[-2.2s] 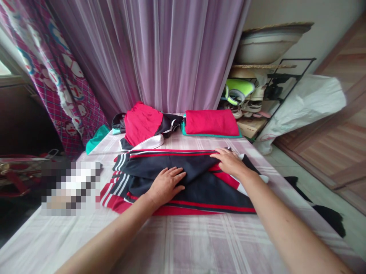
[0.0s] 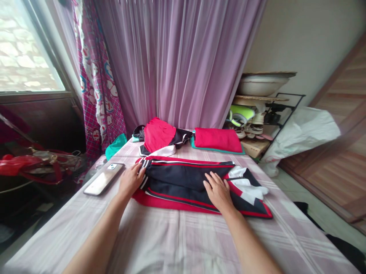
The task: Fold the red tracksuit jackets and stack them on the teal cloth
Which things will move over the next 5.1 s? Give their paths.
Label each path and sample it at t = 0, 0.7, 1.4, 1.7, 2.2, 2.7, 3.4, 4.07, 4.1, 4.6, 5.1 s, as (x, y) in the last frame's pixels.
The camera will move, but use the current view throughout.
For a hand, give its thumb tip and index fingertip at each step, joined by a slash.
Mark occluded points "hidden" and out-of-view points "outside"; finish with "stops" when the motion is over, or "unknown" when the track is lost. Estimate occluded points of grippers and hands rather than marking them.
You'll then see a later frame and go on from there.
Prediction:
left hand: (144, 168)/(144, 164) (135, 180)/(131, 182) (133, 182)/(131, 186) (131, 183)/(129, 190) (132, 184)/(131, 179) (139, 187)/(141, 179) (136, 185)/(138, 180) (158, 197)/(160, 186) (159, 198)/(161, 187) (151, 190)/(154, 187) (115, 178)/(104, 177)
right hand: (206, 182)/(204, 174) (218, 190)/(214, 187) (218, 191)/(215, 187) (217, 191)/(214, 187) (217, 191)/(214, 186) (218, 190)/(214, 186) (218, 191)/(214, 187) (191, 196)/(190, 184) (190, 197)/(189, 185) (211, 188)/(211, 178) (200, 193)/(198, 184)

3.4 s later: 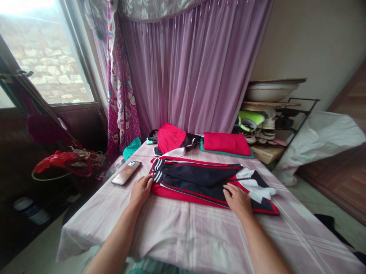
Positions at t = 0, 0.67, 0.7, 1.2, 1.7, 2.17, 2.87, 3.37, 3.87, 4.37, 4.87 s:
red, navy and white tracksuit jacket: (207, 184) (200, 181) stops
smartphone: (126, 172) (126, 172) (126, 172) (126, 172) (129, 171) (130, 170) (137, 172) (130, 168) (129, 170) (126, 174) (126, 174)
left hand: (152, 179)/(153, 176) (171, 190)/(172, 181) (172, 191)/(173, 182) (165, 184)/(168, 182) (134, 173)/(125, 172) (136, 171)/(128, 169) (132, 165)/(143, 163) (137, 170)/(130, 169) (137, 172)/(129, 169) (152, 175)/(151, 176) (151, 177)/(147, 181)
right hand: (226, 189)/(222, 186) (200, 192)/(199, 182) (199, 193)/(199, 183) (219, 186)/(219, 178) (209, 191)/(207, 183) (209, 191)/(207, 183) (209, 191)/(207, 183) (209, 191)/(207, 183) (209, 191)/(207, 183) (209, 191)/(207, 183) (200, 192)/(199, 182)

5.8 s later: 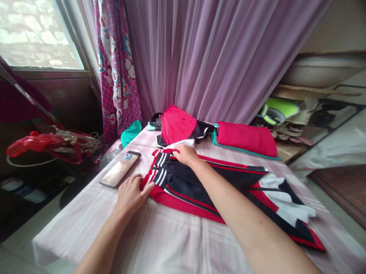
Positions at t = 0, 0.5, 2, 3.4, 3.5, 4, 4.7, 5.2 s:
red, navy and white tracksuit jacket: (212, 190) (209, 191) (228, 192) (206, 188) (202, 191) (200, 187) (207, 195) (207, 191)
left hand: (151, 182)/(145, 182) (156, 184)/(149, 184) (232, 196)/(225, 177) (185, 189)/(180, 189) (183, 194)/(176, 194) (186, 171)/(179, 174) (185, 178)/(180, 185) (183, 173)/(180, 175)
right hand: (174, 152)/(172, 151) (164, 156)/(165, 155) (230, 157)/(226, 148) (223, 135)/(221, 128) (218, 139)/(216, 131) (228, 186)/(230, 176) (237, 192)/(241, 205) (240, 189)/(241, 195)

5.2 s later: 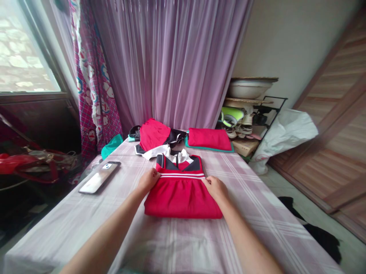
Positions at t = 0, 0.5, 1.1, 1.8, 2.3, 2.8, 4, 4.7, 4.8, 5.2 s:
red, navy and white tracksuit jacket: (182, 186) (180, 189) (180, 189) (181, 189) (180, 181) (180, 179) (181, 183) stops
left hand: (158, 173)/(156, 174) (178, 190)/(177, 178) (164, 195)/(165, 180) (150, 227)/(159, 202) (148, 194)/(149, 194) (161, 156)/(158, 157) (173, 174)/(171, 166) (156, 179)/(155, 174) stops
right hand: (203, 177)/(205, 182) (186, 188)/(186, 177) (200, 193)/(196, 180) (212, 217)/(204, 196) (212, 199)/(209, 191) (199, 160)/(200, 159) (188, 174)/(190, 168) (205, 181)/(204, 178) (207, 181)/(207, 183) (204, 180)/(205, 183)

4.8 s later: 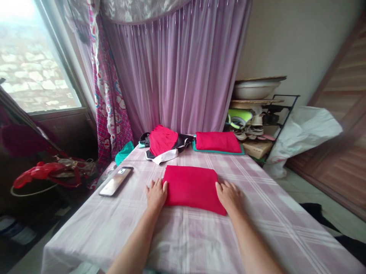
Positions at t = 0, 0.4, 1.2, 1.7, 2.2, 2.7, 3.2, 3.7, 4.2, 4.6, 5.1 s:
red, navy and white tracksuit jacket: (192, 189) (192, 188) (187, 186) (187, 186) (188, 186) (187, 186) stops
left hand: (165, 184)/(164, 181) (166, 182)/(165, 179) (177, 171)/(175, 164) (181, 178)/(176, 171) (175, 183)/(173, 175) (164, 184)/(163, 178) (159, 196)/(160, 197) (162, 197)/(162, 202) (162, 196)/(161, 203) (157, 197)/(157, 202) (156, 195)/(159, 198)
right hand: (217, 184)/(217, 187) (214, 184)/(215, 187) (196, 164)/(195, 155) (190, 174)/(192, 170) (205, 183)/(202, 177) stops

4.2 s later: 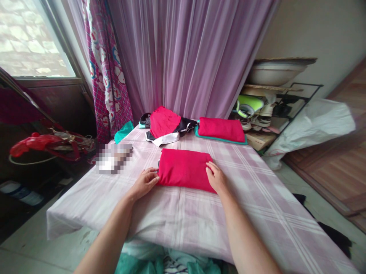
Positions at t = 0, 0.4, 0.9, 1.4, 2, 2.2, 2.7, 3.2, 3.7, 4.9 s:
red, navy and white tracksuit jacket: (185, 169) (183, 169) (184, 168) (184, 169) (186, 168) (187, 169) (186, 169) (193, 145) (221, 127) (222, 126)
left hand: (160, 176)/(159, 182) (156, 177)/(155, 181) (155, 175)/(157, 177) (158, 173)/(159, 177) (170, 161)/(172, 158) (173, 166)/(173, 160) (163, 168)/(159, 171) (179, 141)/(177, 139) (205, 127)/(199, 120) (189, 145)/(191, 143)
right hand: (207, 167)/(204, 163) (206, 168)/(203, 163) (206, 167)/(203, 163) (206, 168)/(203, 163) (200, 167)/(199, 159) (206, 169)/(204, 164) (209, 174)/(212, 178) (214, 144)/(215, 143) (242, 124)/(245, 124) (216, 135)/(216, 128)

